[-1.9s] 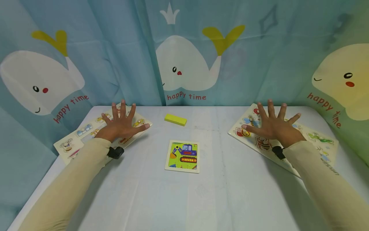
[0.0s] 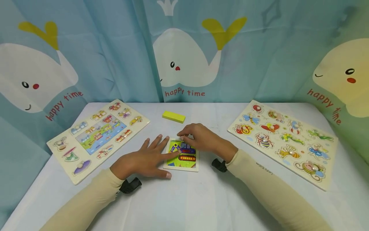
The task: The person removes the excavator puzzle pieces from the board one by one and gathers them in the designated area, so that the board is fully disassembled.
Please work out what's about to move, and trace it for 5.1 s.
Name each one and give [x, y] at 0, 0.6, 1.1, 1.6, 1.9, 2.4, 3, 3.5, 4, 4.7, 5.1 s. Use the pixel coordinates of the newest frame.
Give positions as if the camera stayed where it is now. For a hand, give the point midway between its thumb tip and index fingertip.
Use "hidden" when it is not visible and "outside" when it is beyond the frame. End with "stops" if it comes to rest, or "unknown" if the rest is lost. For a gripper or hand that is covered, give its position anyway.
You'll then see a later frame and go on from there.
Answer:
green jigsaw piece with excavator arm: [175, 146] [175, 146] [175, 146] [175, 146] [175, 146] [174, 145] [175, 144] [185, 139] [199, 138] [207, 145] [208, 145]
right hand: [186, 137] [182, 141] [180, 142] [179, 144] [180, 144] [180, 141] [179, 142] [191, 136] [206, 135] [214, 142] [215, 141]

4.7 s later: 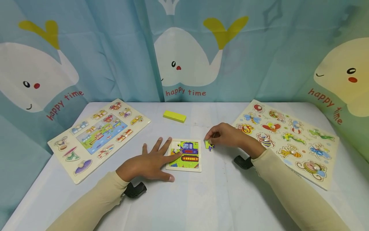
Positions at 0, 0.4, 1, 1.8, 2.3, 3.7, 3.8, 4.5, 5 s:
right hand: [215, 141] [216, 141] [215, 134] [192, 140] [189, 144] [191, 144] [190, 143] [191, 141] [197, 136]

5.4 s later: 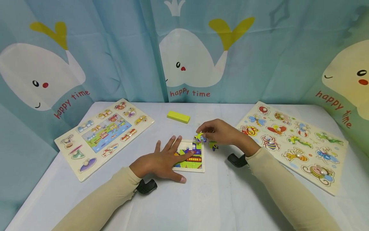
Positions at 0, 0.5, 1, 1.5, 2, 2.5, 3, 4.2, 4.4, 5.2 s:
jigsaw piece with blue cab window: [200, 137] [208, 138] [215, 140] [223, 143] [225, 145] stops
right hand: [208, 134] [216, 135] [224, 137] [230, 140] [232, 142] [231, 136] [220, 131] [203, 144] stops

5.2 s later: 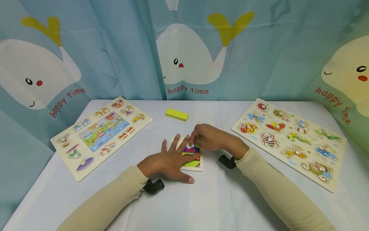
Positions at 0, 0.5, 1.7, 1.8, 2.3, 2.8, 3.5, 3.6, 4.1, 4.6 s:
green and purple corner jigsaw piece: [196, 145] [196, 144] [204, 141] [206, 140] [217, 139] [227, 141] [238, 143] stops
right hand: [201, 143] [201, 141] [210, 138] [212, 137] [223, 136] [233, 139] [246, 141] [246, 141] [247, 140] [245, 134]

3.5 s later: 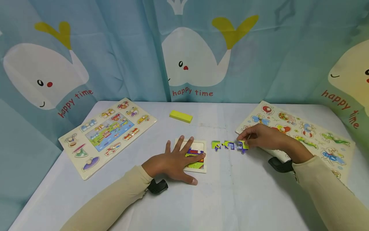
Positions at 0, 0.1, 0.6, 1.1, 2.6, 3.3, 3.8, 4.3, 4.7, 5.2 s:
jigsaw piece with orange excavator bucket: hidden hidden hidden hidden [180, 154] [180, 154] [180, 154] [180, 153] [179, 150] [186, 143]
right hand: [250, 143] [250, 144] [251, 142] [249, 137] [201, 139] [188, 146] [186, 144] [186, 147] [184, 146] [191, 139]

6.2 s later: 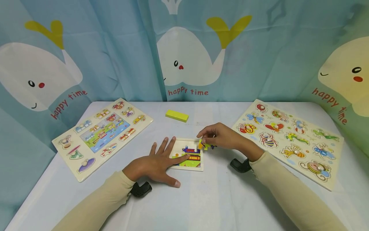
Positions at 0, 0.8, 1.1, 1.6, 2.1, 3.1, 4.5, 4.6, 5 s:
jigsaw piece with orange excavator bucket: [202, 145] [213, 154] stops
right hand: [207, 141] [218, 151] [218, 152] [218, 149] [213, 145] [195, 143] [191, 145] stops

